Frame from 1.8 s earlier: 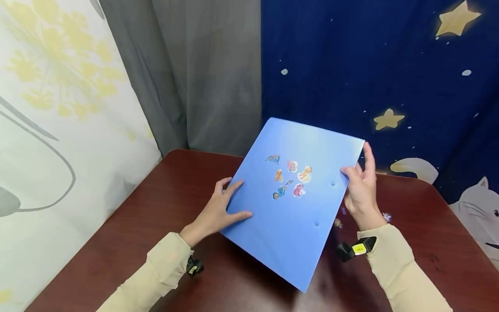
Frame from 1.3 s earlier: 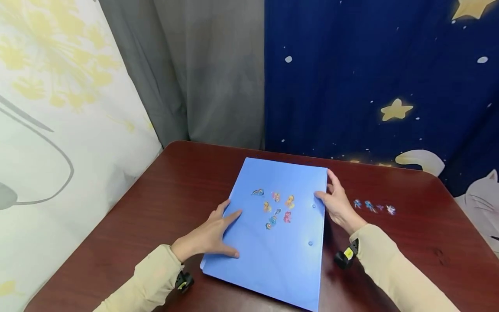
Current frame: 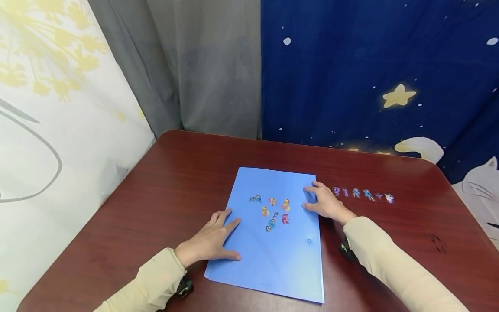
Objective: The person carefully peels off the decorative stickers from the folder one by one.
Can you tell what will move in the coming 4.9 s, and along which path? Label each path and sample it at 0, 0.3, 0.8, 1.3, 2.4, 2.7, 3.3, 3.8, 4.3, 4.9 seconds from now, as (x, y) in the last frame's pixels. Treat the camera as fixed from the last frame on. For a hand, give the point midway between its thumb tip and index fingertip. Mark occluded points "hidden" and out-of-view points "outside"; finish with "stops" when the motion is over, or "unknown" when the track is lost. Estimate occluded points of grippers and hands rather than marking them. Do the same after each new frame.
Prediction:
blue folder: (271, 227) (271, 227) (271, 227) (271, 227) (260, 225) (258, 220) (271, 225) (272, 228) (272, 228) (259, 216)
left hand: (236, 238) (241, 242) (242, 244) (244, 199) (229, 205) (217, 214) (227, 270) (242, 206) (240, 205) (218, 207)
right hand: (301, 196) (301, 202) (302, 205) (301, 207) (289, 262) (295, 238) (295, 208) (294, 207) (281, 258) (280, 255)

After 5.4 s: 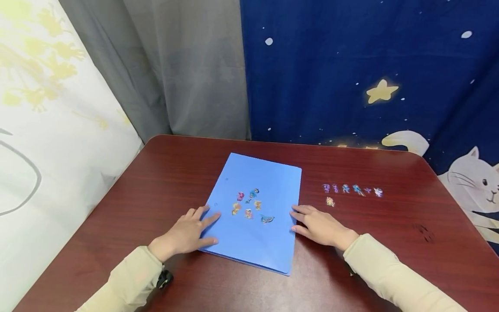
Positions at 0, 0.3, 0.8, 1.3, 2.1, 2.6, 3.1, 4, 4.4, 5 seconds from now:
blue folder: (254, 206) (260, 211) (268, 215) stops
left hand: (214, 228) (224, 244) (232, 246) (240, 204) (245, 217) stops
right hand: (288, 222) (294, 218) (304, 224) (304, 224) (304, 223) (291, 214) (265, 197) stops

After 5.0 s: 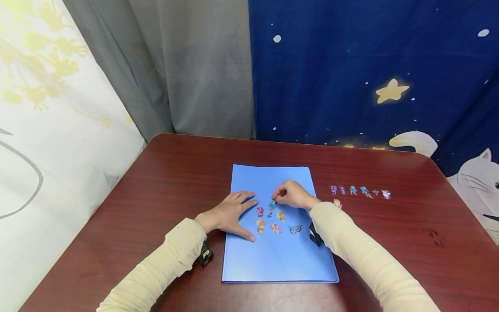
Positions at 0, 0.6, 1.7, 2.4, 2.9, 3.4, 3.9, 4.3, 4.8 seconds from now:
teal pony sticker: (273, 204) (273, 205) (282, 204) (343, 194) (352, 201) stops
right hand: (271, 200) (270, 203) (279, 200) (339, 196) (350, 202) (350, 206) (349, 204) (344, 206) (295, 204)

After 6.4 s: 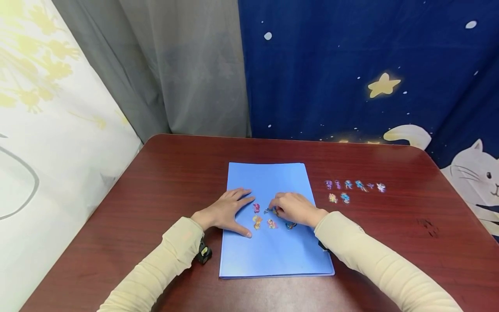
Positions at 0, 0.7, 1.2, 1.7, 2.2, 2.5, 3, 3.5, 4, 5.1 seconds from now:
orange pony sticker: (277, 211) (278, 213) (279, 211) (307, 200) (347, 198) (360, 199) stops
right hand: (268, 211) (271, 213) (274, 215) (301, 203) (345, 198) (359, 199) (356, 199) (353, 198) (358, 201) (272, 217)

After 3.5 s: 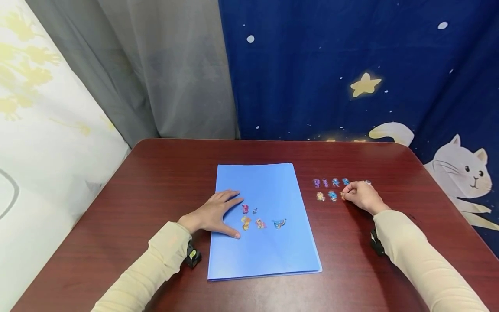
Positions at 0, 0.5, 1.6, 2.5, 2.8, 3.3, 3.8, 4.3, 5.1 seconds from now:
pale pink and yellow pony sticker: (260, 224) (260, 224) (260, 224) (260, 223) (260, 223) (260, 225) (262, 224) (306, 208) (356, 194)
right hand: (340, 196) (344, 198) (260, 217) (254, 222) (252, 225) (254, 228) (259, 227) (300, 207) (355, 192)

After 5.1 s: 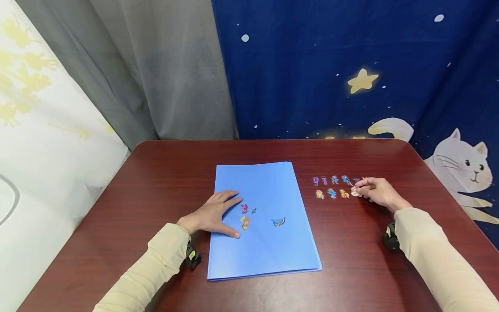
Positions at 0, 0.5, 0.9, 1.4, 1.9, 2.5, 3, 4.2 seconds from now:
right hand: (354, 189) (354, 192) (354, 193) (353, 194) (355, 193) (313, 201) (276, 218) (268, 224)

